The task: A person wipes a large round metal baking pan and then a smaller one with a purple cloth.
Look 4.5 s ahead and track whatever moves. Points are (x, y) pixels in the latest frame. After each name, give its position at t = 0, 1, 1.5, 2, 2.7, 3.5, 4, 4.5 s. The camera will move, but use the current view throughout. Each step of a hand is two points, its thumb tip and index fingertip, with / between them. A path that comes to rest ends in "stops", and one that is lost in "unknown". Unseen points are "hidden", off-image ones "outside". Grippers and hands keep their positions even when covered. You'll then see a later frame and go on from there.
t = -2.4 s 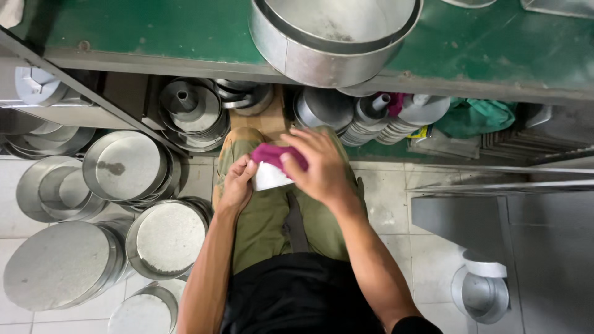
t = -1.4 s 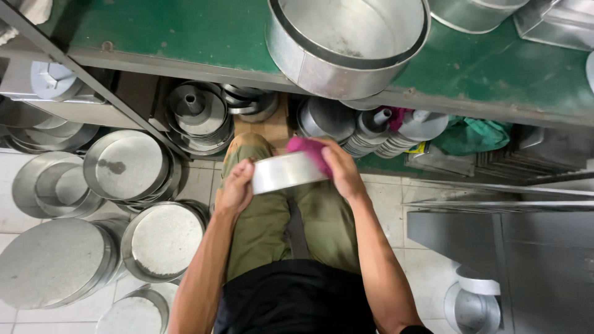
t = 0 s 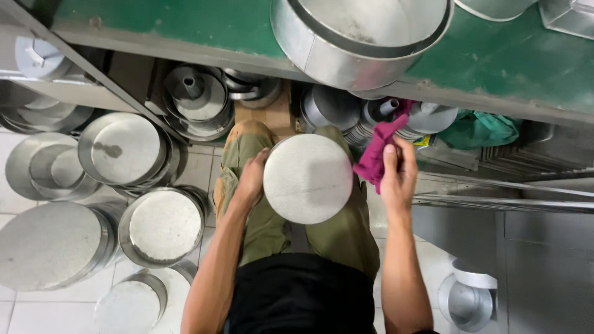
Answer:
purple cloth: (377, 153) (312, 181) (276, 164) (313, 140) (318, 147) (300, 142) (328, 164) (282, 164)
left hand: (271, 150)/(281, 159) (279, 156)/(290, 169) (278, 159)/(288, 152) (275, 153)/(285, 164) (276, 147)/(286, 161) (276, 150)/(284, 163) (278, 153)/(290, 162) (278, 165)/(283, 169)
right hand: (387, 154)/(387, 144) (316, 210)/(316, 179) (283, 195)/(272, 167) (317, 156)/(320, 137) (320, 164)/(322, 143) (303, 157)/(303, 143) (329, 195)/(329, 176) (282, 195)/(277, 170)

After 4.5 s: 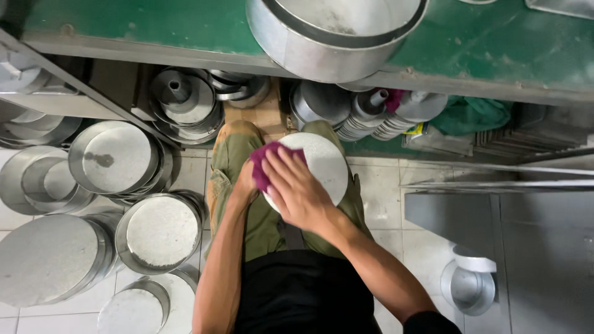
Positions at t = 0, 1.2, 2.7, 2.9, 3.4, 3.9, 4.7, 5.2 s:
purple cloth: (267, 163) (313, 142) (319, 148) (286, 141) (311, 160) (270, 163) (272, 172) (281, 146)
left hand: (267, 165)/(273, 169) (264, 152)/(276, 161) (263, 156)/(276, 165) (263, 151)/(275, 160) (264, 154)/(276, 165) (267, 162)/(269, 167) (266, 162)/(271, 165) (263, 150)/(274, 161)
right hand: (269, 194)/(263, 170) (314, 160)/(317, 138) (319, 173)/(319, 150) (288, 156)/(285, 138) (309, 196)/(309, 178) (267, 197)/(262, 172) (274, 212)/(267, 184) (281, 163)/(280, 143)

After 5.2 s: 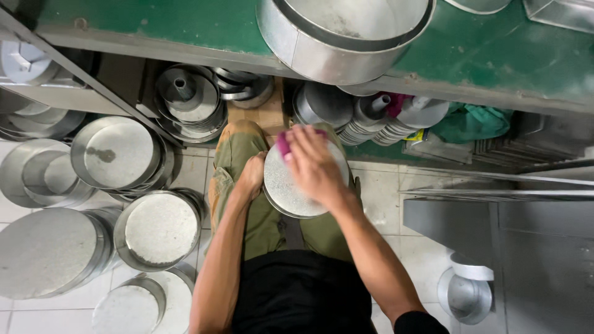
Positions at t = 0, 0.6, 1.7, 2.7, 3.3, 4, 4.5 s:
purple cloth: (287, 144) (321, 143) (272, 155) (288, 177) (271, 158) (277, 143) (322, 139)
left hand: (268, 148)/(278, 159) (269, 153)/(281, 164) (273, 164)/(275, 166) (271, 153)/(281, 169) (261, 150)/(273, 147) (268, 155)/(279, 162) (270, 150)/(282, 160)
right hand: (286, 160)/(286, 140) (320, 161)/(329, 141) (272, 177)/(270, 153) (284, 217)/(280, 190) (273, 182)/(271, 157) (279, 162)/(277, 143) (315, 171)/(317, 147)

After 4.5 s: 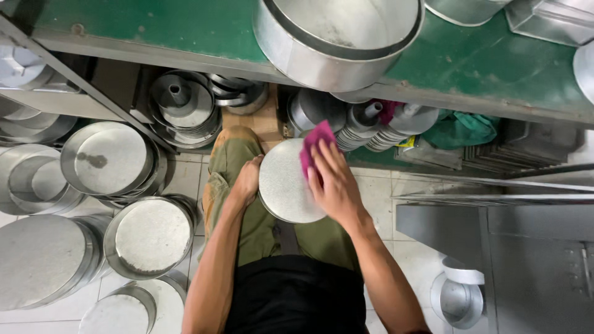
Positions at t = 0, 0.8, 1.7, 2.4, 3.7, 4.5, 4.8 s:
large round metal baking pan: (298, 180) (298, 180) (297, 180) (298, 180) (303, 182) (353, 169) outside
purple cloth: (316, 146) (313, 151) (298, 142) (311, 150) (272, 177) (435, 169) (482, 14)
left hand: (264, 156)/(276, 167) (263, 160)/(273, 173) (261, 158)/(273, 171) (264, 160)/(276, 172) (268, 168)/(274, 171) (314, 191)/(274, 177) outside
right hand: (310, 176)/(311, 154) (314, 170)/(318, 147) (298, 160)/(303, 139) (314, 171)/(316, 149) (273, 215)/(268, 186) (414, 208)/(408, 146) (472, 36)/(461, 16)

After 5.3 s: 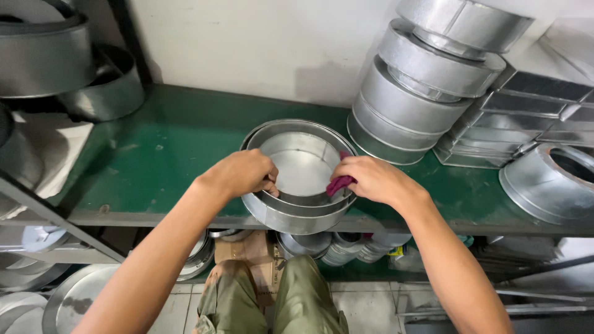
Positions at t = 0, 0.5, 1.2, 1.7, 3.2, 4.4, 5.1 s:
large round metal baking pan: (302, 165) (275, 184) stops
purple cloth: (341, 180) (337, 173) outside outside outside outside outside
left hand: (273, 197)/(275, 191) (242, 183)/(249, 169) outside outside outside outside outside
right hand: (351, 192)/(337, 186) (348, 188)/(337, 174) outside outside outside outside outside

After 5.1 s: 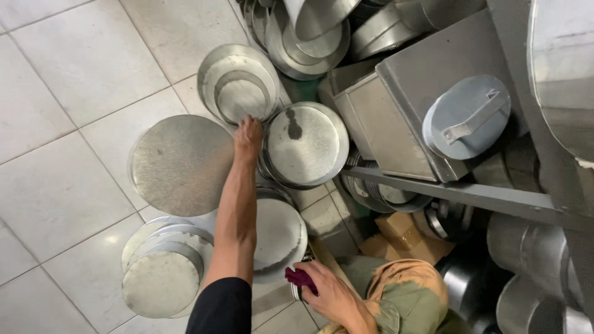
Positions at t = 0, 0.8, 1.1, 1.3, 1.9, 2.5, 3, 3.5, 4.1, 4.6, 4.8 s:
purple cloth: (300, 278) (381, 317) outside outside outside outside outside outside outside outside outside
small stained round metal pan: (242, 97) (342, 196) outside outside outside outside outside outside outside stops
left hand: (258, 127)/(259, 127) (295, 213)/(294, 204) (396, 299)/(404, 292) (427, 324)/(417, 312) outside/(423, 331) (453, 329)/outside outside outside outside stops
right hand: (304, 289)/(295, 271) (388, 316)/(399, 292) outside outside outside outside outside outside outside outside outside

